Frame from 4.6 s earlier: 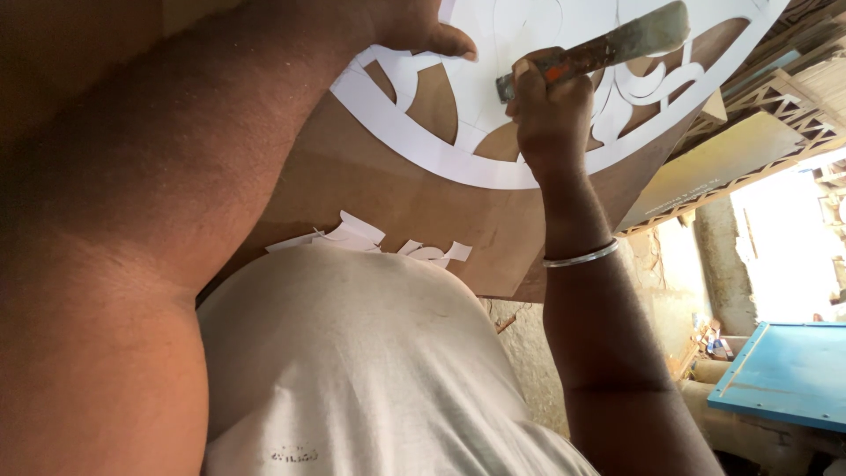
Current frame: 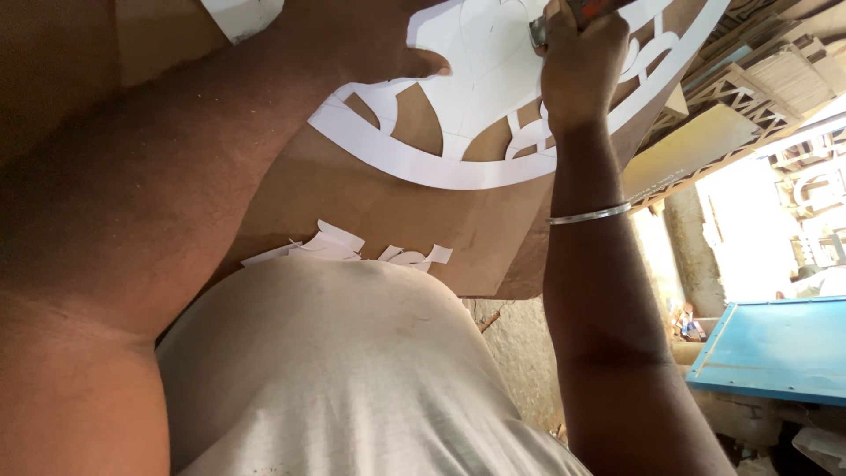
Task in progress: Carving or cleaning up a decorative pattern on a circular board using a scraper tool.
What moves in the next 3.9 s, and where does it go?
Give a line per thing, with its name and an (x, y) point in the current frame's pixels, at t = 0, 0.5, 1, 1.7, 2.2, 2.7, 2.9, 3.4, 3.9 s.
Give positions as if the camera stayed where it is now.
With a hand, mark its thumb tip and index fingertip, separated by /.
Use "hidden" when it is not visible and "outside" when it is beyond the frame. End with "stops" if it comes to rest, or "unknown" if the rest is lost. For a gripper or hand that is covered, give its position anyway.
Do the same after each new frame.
flat metal scraper blade: (595, 8) (612, 11) (621, 22) (618, 41) (613, 46) (607, 56) (604, 59) (598, 62) (591, 67)
right hand: (558, 13)/(552, 25) (554, 11)/(545, 29) (551, 21)/(546, 38) (553, 26)/(540, 44) (550, 28)/(529, 50) (549, 38)/(533, 46) (544, 45)/(531, 49) (541, 48)/(524, 51) (533, 48)/(515, 56)

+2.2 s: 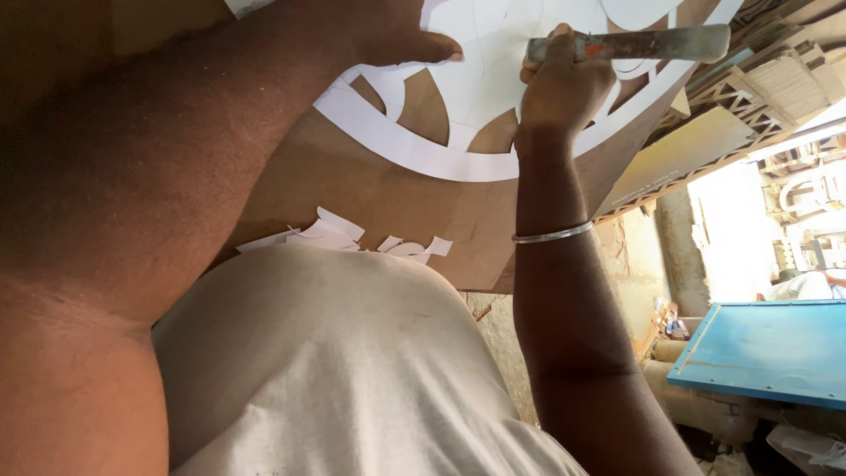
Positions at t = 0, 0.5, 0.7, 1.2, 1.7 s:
flat metal scraper blade: (627, 45) (620, 55) (617, 57) (611, 61) (604, 65)
right hand: (565, 24)/(542, 46) (563, 34)/(545, 42) (558, 41)/(544, 45) (554, 44)/(536, 46) (547, 44)/(528, 51)

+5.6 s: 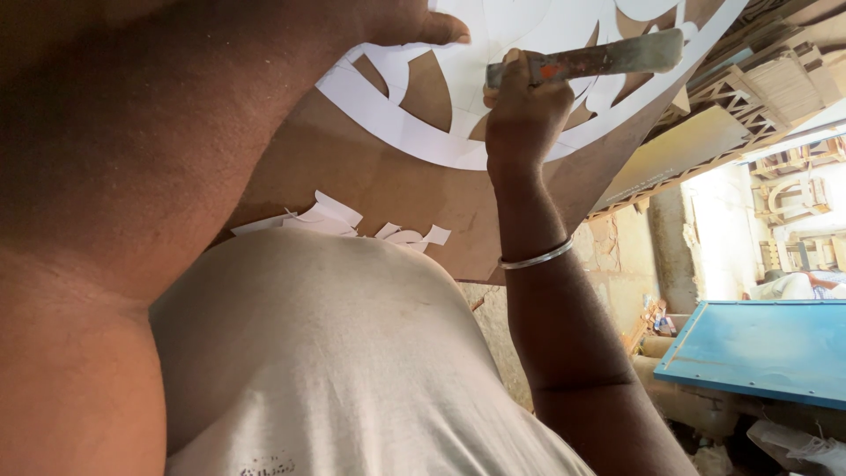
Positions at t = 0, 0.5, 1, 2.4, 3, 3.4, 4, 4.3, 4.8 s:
flat metal scraper blade: (586, 62) (577, 59) (580, 89) (545, 89) (547, 113) (528, 123) (527, 129) (528, 137) (502, 155)
white circular floral stencil: (509, 26) (509, 26) (509, 26) (509, 26) (509, 26) (509, 26) (509, 26) (509, 26) outside
white heart-shaped paper cutout: hidden hidden (508, 8) (508, 8) (516, 6) outside (370, 174) (369, 211) (369, 211)
right hand: (516, 54)/(504, 63) (504, 56)/(496, 67) (521, 63)/(506, 69) (491, 71)/(480, 78) (502, 78)/(493, 72) (481, 89)/(475, 80) (480, 97)/(476, 91) (482, 104)/(478, 97) (461, 124)/(461, 114)

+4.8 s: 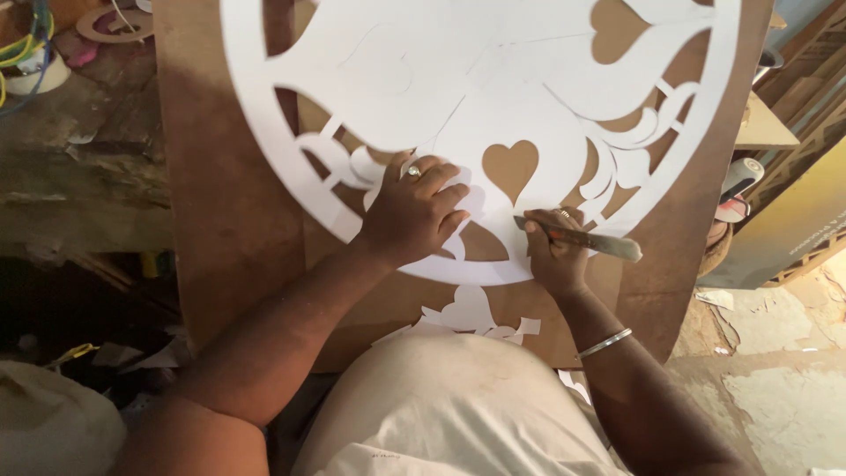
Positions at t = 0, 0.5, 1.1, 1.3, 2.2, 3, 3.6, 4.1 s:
flat metal scraper blade: (578, 237) (580, 243) (578, 242) (579, 243) (577, 242) (576, 241) (618, 239) (653, 216)
white circular floral stencil: (500, 45) (510, 52) (503, 42) (498, 41) (500, 44) (468, 81) stops
left hand: (463, 219)/(463, 193) (495, 211)/(500, 162) (512, 183)/(518, 133) (497, 184)/(497, 134) (500, 194)/(499, 143) (497, 199)/(497, 146) (505, 195)/(504, 141) (510, 185)/(510, 135)
right hand: (532, 222)/(531, 214) (531, 224)/(530, 218) (527, 225)/(528, 219) (527, 225)/(527, 221) (529, 226)/(528, 220) (527, 225)/(524, 219) (566, 208)/(566, 202) (603, 175)/(604, 170)

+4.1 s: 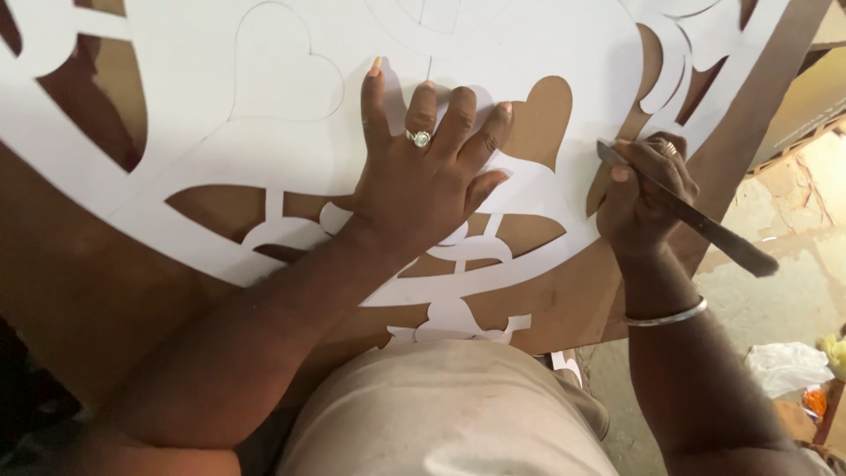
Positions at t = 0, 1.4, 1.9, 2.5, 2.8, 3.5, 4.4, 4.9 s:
flat metal scraper blade: (685, 212) (656, 128) (649, 129) (630, 132) (631, 133) (640, 152) (644, 176) (643, 184)
left hand: (501, 177)/(500, 110) (508, 192)/(509, 125) (506, 189)/(506, 125) (493, 184)/(500, 129) (492, 187)/(497, 132) (493, 188)/(502, 131) (503, 191)/(510, 118) (499, 190)/(499, 117)
right hand: (620, 156)/(620, 147) (584, 115)/(573, 113) (583, 114)/(566, 116) (571, 113)/(561, 113) (573, 114)/(565, 108) (575, 129)/(565, 123) (564, 137)/(557, 133) (584, 157)/(588, 135)

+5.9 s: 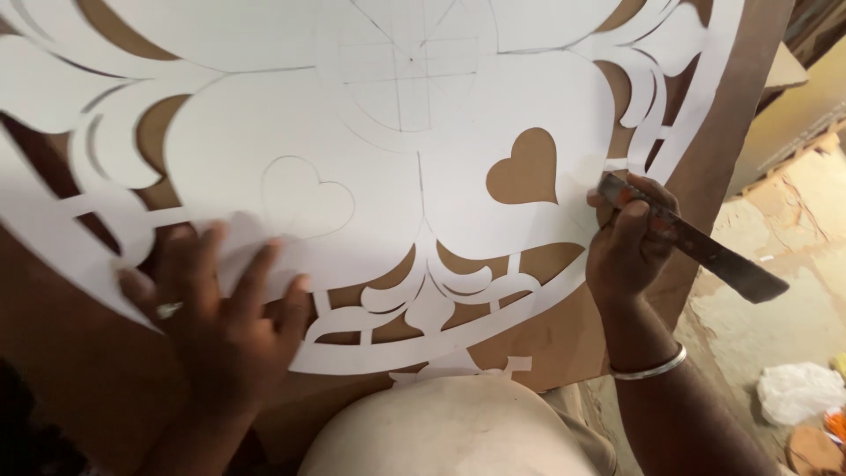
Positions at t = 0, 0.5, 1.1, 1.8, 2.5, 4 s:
flat metal scraper blade: (690, 238) (667, 206) (645, 193) (687, 65) (535, 225) (549, 163)
white circular floral stencil: (411, 61) (375, 69) (358, 77) (382, 64) (306, 26) (332, 67)
left hand: (305, 280)/(275, 252) (117, 286)/(45, 265) (108, 279)/(116, 261) (253, 311)/(269, 299) (311, 314)/(330, 308) (151, 300)/(166, 300)
right hand: (639, 205)/(637, 184) (621, 176)/(619, 166) (620, 167)/(598, 153) (689, 78)/(675, 66) (498, 189)/(489, 167) (533, 124)/(534, 96)

